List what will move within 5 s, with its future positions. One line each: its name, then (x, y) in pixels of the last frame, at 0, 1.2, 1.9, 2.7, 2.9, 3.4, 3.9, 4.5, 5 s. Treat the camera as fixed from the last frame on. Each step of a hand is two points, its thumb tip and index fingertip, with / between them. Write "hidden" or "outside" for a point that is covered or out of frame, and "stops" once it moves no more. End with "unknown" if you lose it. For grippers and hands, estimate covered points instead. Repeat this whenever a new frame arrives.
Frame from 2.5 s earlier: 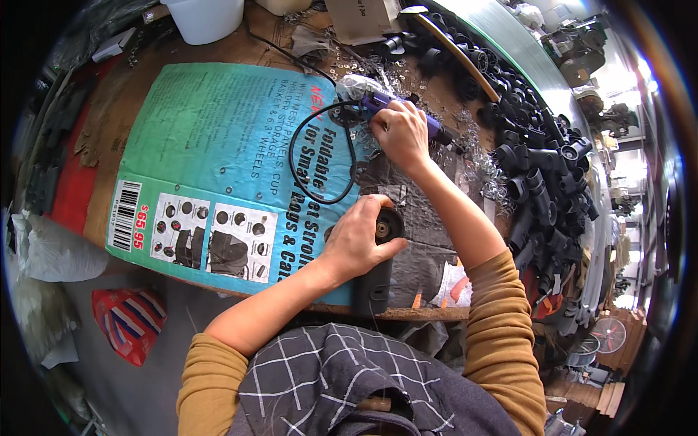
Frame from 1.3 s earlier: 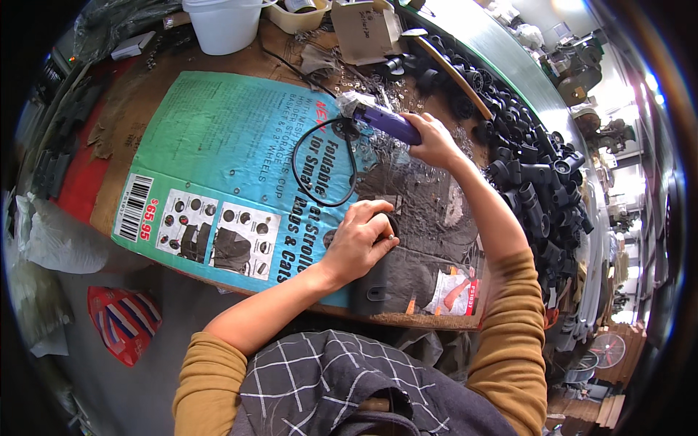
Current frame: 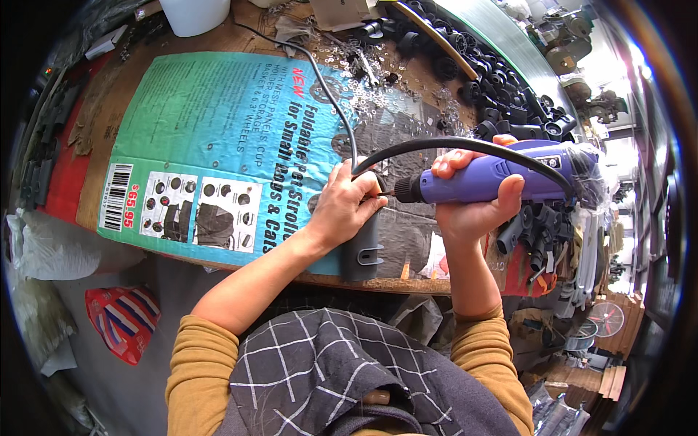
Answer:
purple electric screwdriver: (496, 178) (474, 191) (356, 58) (357, 77) stops
dark plastic hinge assembly: (361, 234) (361, 235) (361, 230) (526, 230) (515, 256) (518, 263) stops
gray plastic hinge housing: hidden hidden hidden hidden hidden hidden (51, 159) (58, 164) (231, 190)
gray plastic hinge housing: hidden hidden hidden hidden hidden hidden (37, 165) (44, 167) (198, 156)
left hand: (382, 202)/(370, 195) (368, 198)/(374, 170) (371, 195)/(371, 173) (410, 214)/(408, 185) (380, 216)/(388, 194) (345, 159)/(348, 128) (65, 167)/(47, 164) (63, 182)/(50, 174) (229, 227)/(209, 174)
right hand: (527, 183)/(492, 136) (470, 210)/(439, 136) (354, 77)/(374, 54) (507, 236)/(526, 242) (504, 252)/(517, 263) (435, 182)/(438, 177) (188, 88)/(189, 79) (197, 82)/(202, 76) (212, 77)/(216, 76)

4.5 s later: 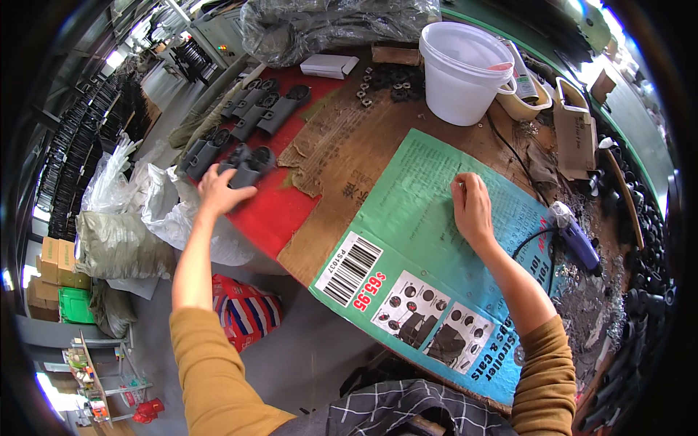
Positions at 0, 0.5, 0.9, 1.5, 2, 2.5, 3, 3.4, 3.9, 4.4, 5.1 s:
gray plastic hinge housing: (251, 169) (477, 324) (472, 330) (472, 330) (472, 330) (482, 324) (545, 363) (541, 368) (550, 364) (553, 361) (544, 379)
gray plastic hinge housing: (231, 163) (458, 280) stops
gray plastic hinge housing: (207, 154) (207, 154) (207, 155) (206, 166) (374, 221) (382, 235) stops
gray plastic hinge housing: (194, 152) (194, 152) (194, 152) (191, 160) (342, 190) (355, 195) stops
round black plastic hinge cap: hidden hidden hidden hidden hidden hidden hidden hidden hidden (632, 267) (568, 366)
small metal coil spring: hidden hidden hidden hidden (486, 181) (555, 361) (574, 355) (562, 347) (570, 347) (570, 347) hidden
left hand: (254, 192)/(235, 170) (459, 351)/(464, 302) (188, 165)/(171, 169) (179, 176)/(174, 174) (321, 217)/(315, 205) (465, 337)/(471, 301) (546, 367)/(543, 318) (540, 362)/(552, 320) (544, 366)/(557, 323) (545, 371)/(557, 326) (573, 356)/(580, 337)
right hand: (454, 183)/(459, 179) (465, 181)/(467, 180) (460, 190)/(464, 185) (456, 191)/(460, 187) (479, 182)/(485, 174) (549, 362)/(557, 351) (567, 354)/(574, 346) (555, 346)/(560, 338) (599, 315)/(603, 310) (626, 271)/(641, 262) (564, 379)/(578, 366)

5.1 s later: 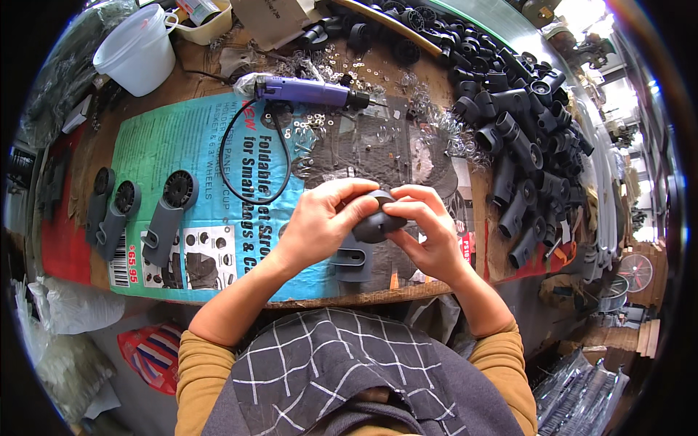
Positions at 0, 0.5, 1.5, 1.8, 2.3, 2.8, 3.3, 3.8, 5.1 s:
gray plastic hinge housing: (352, 249) (355, 233) (360, 244) (375, 254) (347, 268) (310, 270) (314, 261) (317, 264) (322, 258)
round black plastic hinge cap: (376, 217) (376, 192) (373, 210) (387, 218) (343, 257) hidden hidden hidden hidden
left hand: (367, 202)/(368, 176) (359, 231)/(340, 181) (382, 189)/(367, 205) (392, 224)/(385, 198) (349, 282)/(350, 229) (331, 232)/(314, 204) (339, 243)/(320, 208) (340, 236)/(322, 195) (346, 231)/(341, 228)
right hand: (395, 234)/(394, 208) (388, 211)/(387, 181) (371, 217)/(382, 189) (381, 253)/(378, 203) (359, 271)/(362, 244) (327, 261)/(319, 248) (333, 122)/(336, 119) (328, 227)/(332, 224) (323, 104)/(314, 77)

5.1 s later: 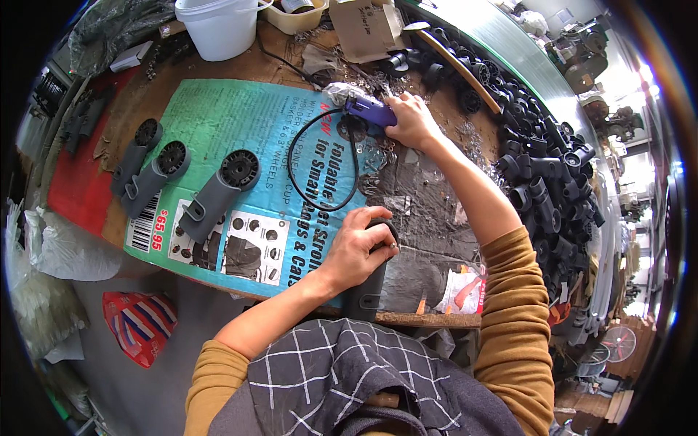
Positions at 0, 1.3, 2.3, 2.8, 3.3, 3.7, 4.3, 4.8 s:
purple electric screwdriver: (376, 113) (512, 252) (480, 259) (476, 262) (407, 125) (417, 138) stops
gray plastic hinge housing: (369, 272) (367, 275) (367, 273) (371, 268) (368, 272) (441, 213) (563, 208) (563, 208)
gray plastic hinge housing: (220, 194) (220, 194) (220, 194) (220, 194) (220, 194) (220, 194) (224, 179) (379, 262)
left hand: (393, 252)/(389, 248) (391, 252)/(387, 244) (380, 245)/(389, 215) (379, 244)/(388, 219) (382, 240)/(384, 220) (444, 176)/(433, 146) (238, 184)/(219, 133) (399, 262)/(374, 205)
right hand: (389, 129)/(387, 101) (546, 280)/(513, 206) (484, 301)/(465, 200) (453, 315)/(443, 208) (402, 145)/(422, 122) (432, 222)/(434, 202) (536, 202)/(539, 192) (391, 194)/(392, 184)

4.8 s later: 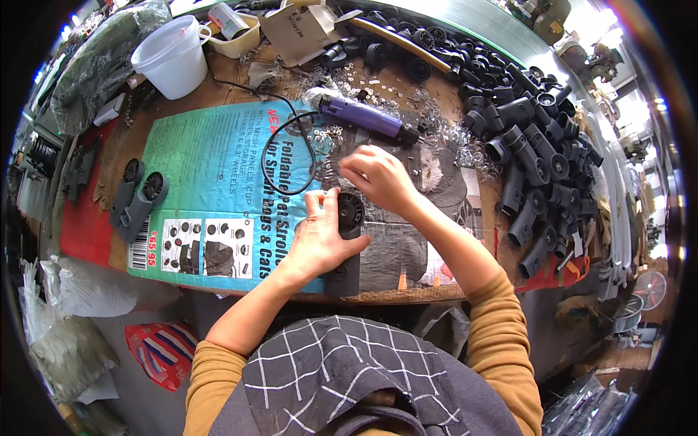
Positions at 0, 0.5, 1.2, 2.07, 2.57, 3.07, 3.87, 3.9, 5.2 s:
gray plastic hinge housing: (346, 242) (354, 232) (358, 234) (358, 246) (358, 246) (358, 246) (358, 246) (358, 246) (355, 230)
round black plastic hinge cap: hidden hidden hidden (377, 200) (359, 236) (168, 366) hidden hidden hidden
left hand: (368, 239)/(334, 189) (371, 232)/(339, 184) (372, 233)/(353, 190) (358, 192)/(365, 180) (349, 228)/(353, 207) (160, 376)/(166, 369) (248, 180)/(241, 166) (272, 168)/(265, 154) (368, 237)/(345, 178)
right hand: (349, 175)/(349, 166) (369, 208)/(372, 202) (404, 134)/(412, 129) (375, 230)/(394, 177) (371, 253)/(375, 215) (316, 243)/(307, 226) (424, 108)/(427, 110) (428, 101)/(431, 104) (416, 233)/(423, 216)

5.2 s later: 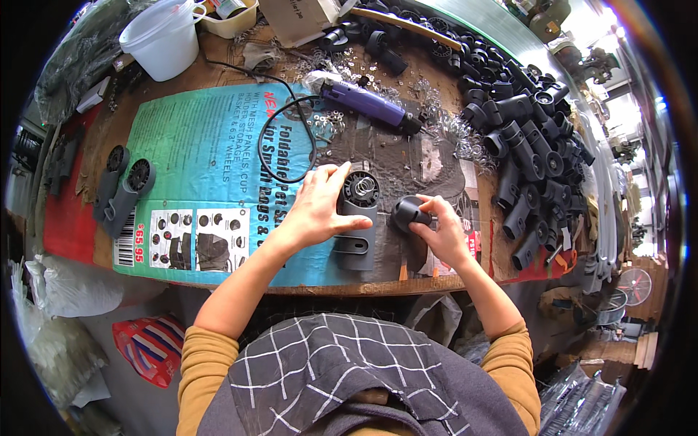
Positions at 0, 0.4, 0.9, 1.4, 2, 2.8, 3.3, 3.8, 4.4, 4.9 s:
gray plastic hinge housing: (357, 220) (356, 234) (357, 237) (364, 245) (358, 228) (352, 245) (349, 247) (348, 244) (348, 246) (331, 256)
round black plastic hinge cap: (411, 214) (369, 190) (365, 196) (384, 211) (355, 221) hidden hidden hidden hidden hidden
left hand: (369, 227)/(345, 166) (367, 228)/(346, 177) (356, 213)/(348, 195) (393, 207)/(386, 199) (367, 243)/(362, 195) (364, 229)/(353, 192) (369, 226)/(347, 186) (368, 219)/(346, 185) (367, 217)/(346, 191) (342, 236)/(321, 206)
right hand: (415, 224)/(423, 207) (379, 202)/(375, 175) (364, 211)/(364, 187) (376, 234)/(375, 197) (371, 234)/(374, 213) (343, 123)/(344, 119) (357, 200)/(363, 196) (366, 142)/(370, 143) (374, 166)/(378, 165) (349, 196)/(354, 190)

